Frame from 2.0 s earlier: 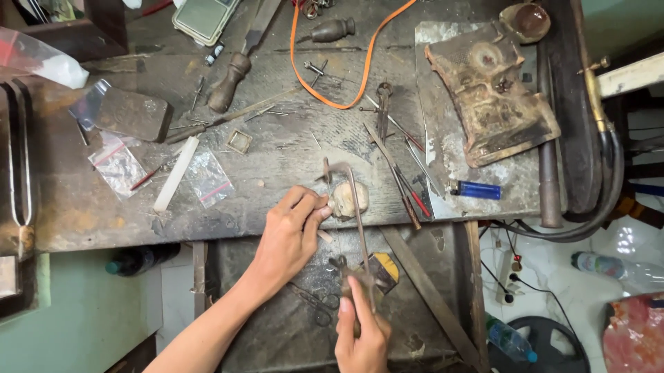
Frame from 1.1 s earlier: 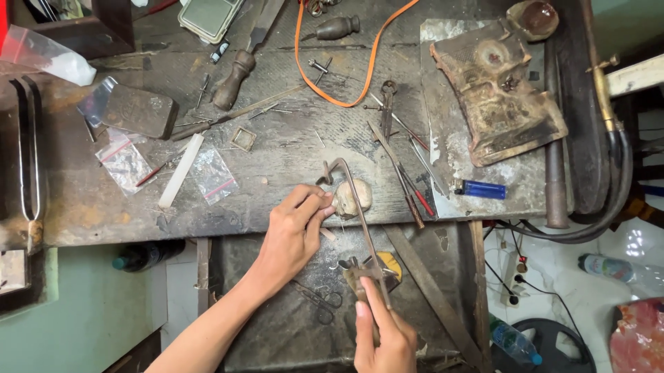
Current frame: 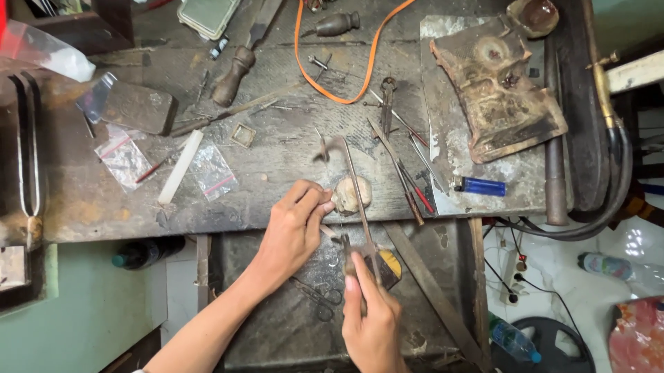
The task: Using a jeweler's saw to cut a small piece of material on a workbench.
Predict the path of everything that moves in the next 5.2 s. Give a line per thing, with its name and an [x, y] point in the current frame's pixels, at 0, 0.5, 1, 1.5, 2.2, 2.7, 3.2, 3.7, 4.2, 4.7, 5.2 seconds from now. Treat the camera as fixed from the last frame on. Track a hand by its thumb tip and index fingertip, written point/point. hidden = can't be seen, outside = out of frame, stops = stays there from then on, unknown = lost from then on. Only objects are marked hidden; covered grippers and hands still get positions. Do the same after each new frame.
jeweler's saw: [365, 223] [370, 242] [372, 231] [369, 240] [375, 238] [433, 231] [447, 225] [458, 233] [421, 236] [369, 251] [410, 237]
white wax stick: [181, 167] [181, 167] [181, 167] [181, 167] [181, 167] [181, 167] [181, 167] [181, 167] [244, 204] [310, 252] [196, 175]
small silver ring: [334, 198] [334, 198] [335, 198] [335, 199] [334, 198] [333, 197] [322, 198] [311, 198] stops
left hand: [327, 200]/[326, 206] [327, 201]/[328, 199] [324, 204]/[331, 207] [327, 204]/[328, 210] [327, 203]/[328, 206] [330, 205]/[330, 195] [311, 209]/[318, 191] [208, 178]/[195, 158] [234, 208]/[244, 187] [306, 250]/[324, 228] [213, 191]/[197, 167]
right hand: [350, 283]/[355, 255] [352, 303]/[358, 277] [358, 294]/[363, 266] [359, 306]/[362, 279] [358, 304]/[364, 277] [397, 295]/[407, 275] [407, 292]/[418, 272] [409, 292]/[420, 273] [388, 301]/[397, 281] [362, 310]/[365, 291] [386, 300]/[394, 284]

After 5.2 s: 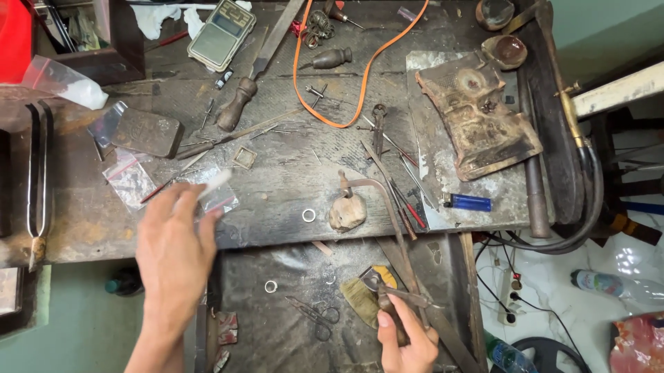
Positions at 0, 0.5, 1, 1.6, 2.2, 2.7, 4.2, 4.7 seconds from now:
jeweler's saw: [404, 253] [419, 246] [412, 244] [411, 241] [370, 233] [365, 223] [367, 245] [366, 236]
small silver ring: [308, 216] [326, 210] [326, 212] [324, 211] [332, 217] stops
left hand: [215, 209]/[201, 186] [327, 216]/[328, 206] [328, 220]/[326, 197] [329, 217]/[324, 208] [332, 226]/[330, 216] [323, 219]/[328, 216] stops
right hand: [382, 315]/[389, 299] [390, 310]/[403, 283] [388, 309]/[399, 282] [387, 310]/[398, 287] [358, 299]/[365, 270] [354, 284]/[355, 260] [363, 312]/[363, 285] [357, 300]/[358, 271]

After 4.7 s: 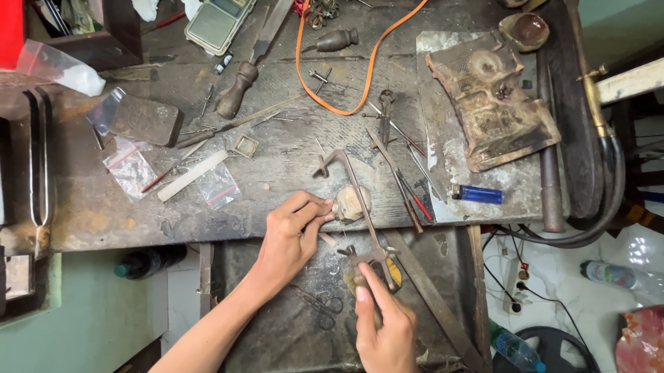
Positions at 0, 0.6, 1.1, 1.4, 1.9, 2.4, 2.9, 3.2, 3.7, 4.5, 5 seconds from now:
jeweler's saw: [371, 229] [370, 227] [374, 236] [373, 239] [372, 237] [371, 243] [369, 223] [368, 224] [369, 249] [372, 245] [369, 243]
right hand: [361, 294]/[362, 265] [357, 293]/[359, 264] [359, 301]/[363, 272] [357, 302]/[362, 276] [358, 302]/[360, 275] [361, 310]/[362, 281] [353, 288]/[355, 259] [353, 289]/[356, 261] [354, 311]/[359, 286] stops

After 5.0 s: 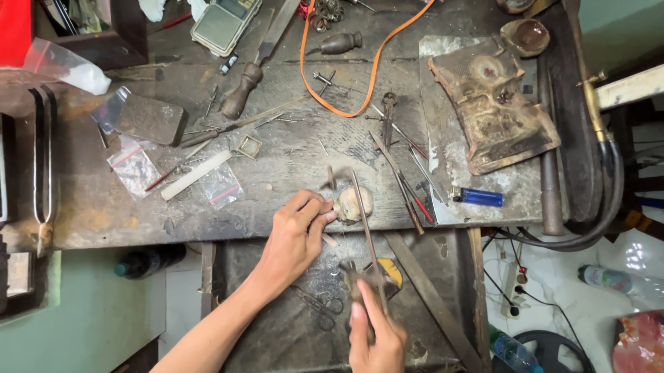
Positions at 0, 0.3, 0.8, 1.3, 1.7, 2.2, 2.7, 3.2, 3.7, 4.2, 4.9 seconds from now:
jeweler's saw: [370, 245] [370, 247] [374, 245] [366, 220] [366, 216] [367, 218] [374, 240] [367, 237] [367, 226] [370, 246] [367, 238]
right hand: [356, 311]/[361, 283] [357, 312]/[362, 284] [360, 309]/[365, 285] [357, 283]/[358, 257] [356, 280]/[357, 253] [356, 283]/[357, 255] [362, 306]/[365, 278] [354, 302]/[357, 275] [354, 291]/[358, 264] [355, 308]/[361, 283] [350, 300]/[354, 274]

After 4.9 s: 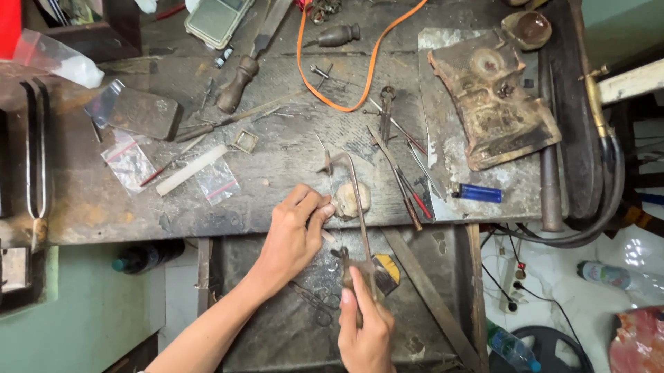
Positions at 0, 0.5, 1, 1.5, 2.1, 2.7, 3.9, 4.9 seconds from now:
jeweler's saw: [364, 234] [363, 239] [440, 234] [454, 231] [452, 229] [453, 231] [446, 235] [370, 248]
white wax stick: [191, 170] [191, 170] [191, 170] [191, 170] [191, 170] [191, 170] [194, 166] [327, 254]
small silver ring: [334, 203] [333, 203] [332, 203] [325, 198] [326, 198] [306, 200] stops
left hand: [327, 205]/[326, 212] [328, 205]/[322, 216] [328, 207]/[326, 208] [321, 204]/[317, 181] [323, 206]/[311, 176] [307, 210]/[306, 187] [185, 177]/[191, 161] [331, 257]/[346, 243]
right hand: [347, 296]/[351, 270] [347, 300]/[354, 275] [399, 296]/[411, 278] [406, 291]/[418, 272] [405, 290]/[418, 270] [407, 291]/[419, 269] [403, 294]/[415, 274] [369, 307]/[375, 291]

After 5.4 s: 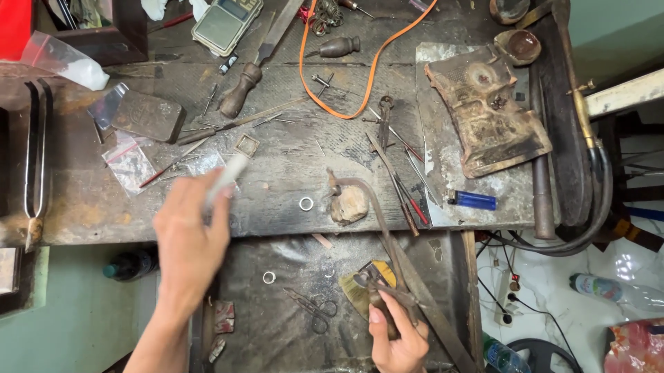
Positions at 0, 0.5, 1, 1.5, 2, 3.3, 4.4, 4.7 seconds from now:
jeweler's saw: [392, 251] [396, 245] [409, 244] [415, 242] [415, 229] [364, 209] [361, 225] [362, 228]
white wax stick: [222, 184] [195, 185] stops
small silver ring: [306, 203] [306, 203] [340, 190] [339, 194] [331, 208] stops
left hand: [225, 189]/[221, 170] [310, 221]/[306, 187] [339, 199]/[341, 183] [340, 205]/[337, 170] [328, 217]/[332, 200] [326, 217]/[329, 210] stops
right hand: [374, 309]/[382, 293] [378, 306]/[385, 291] [386, 305]/[393, 292] [389, 305]/[396, 288] [371, 305]/[403, 263] [349, 272]/[355, 248] [346, 284]/[350, 261] [349, 294]/[353, 268]

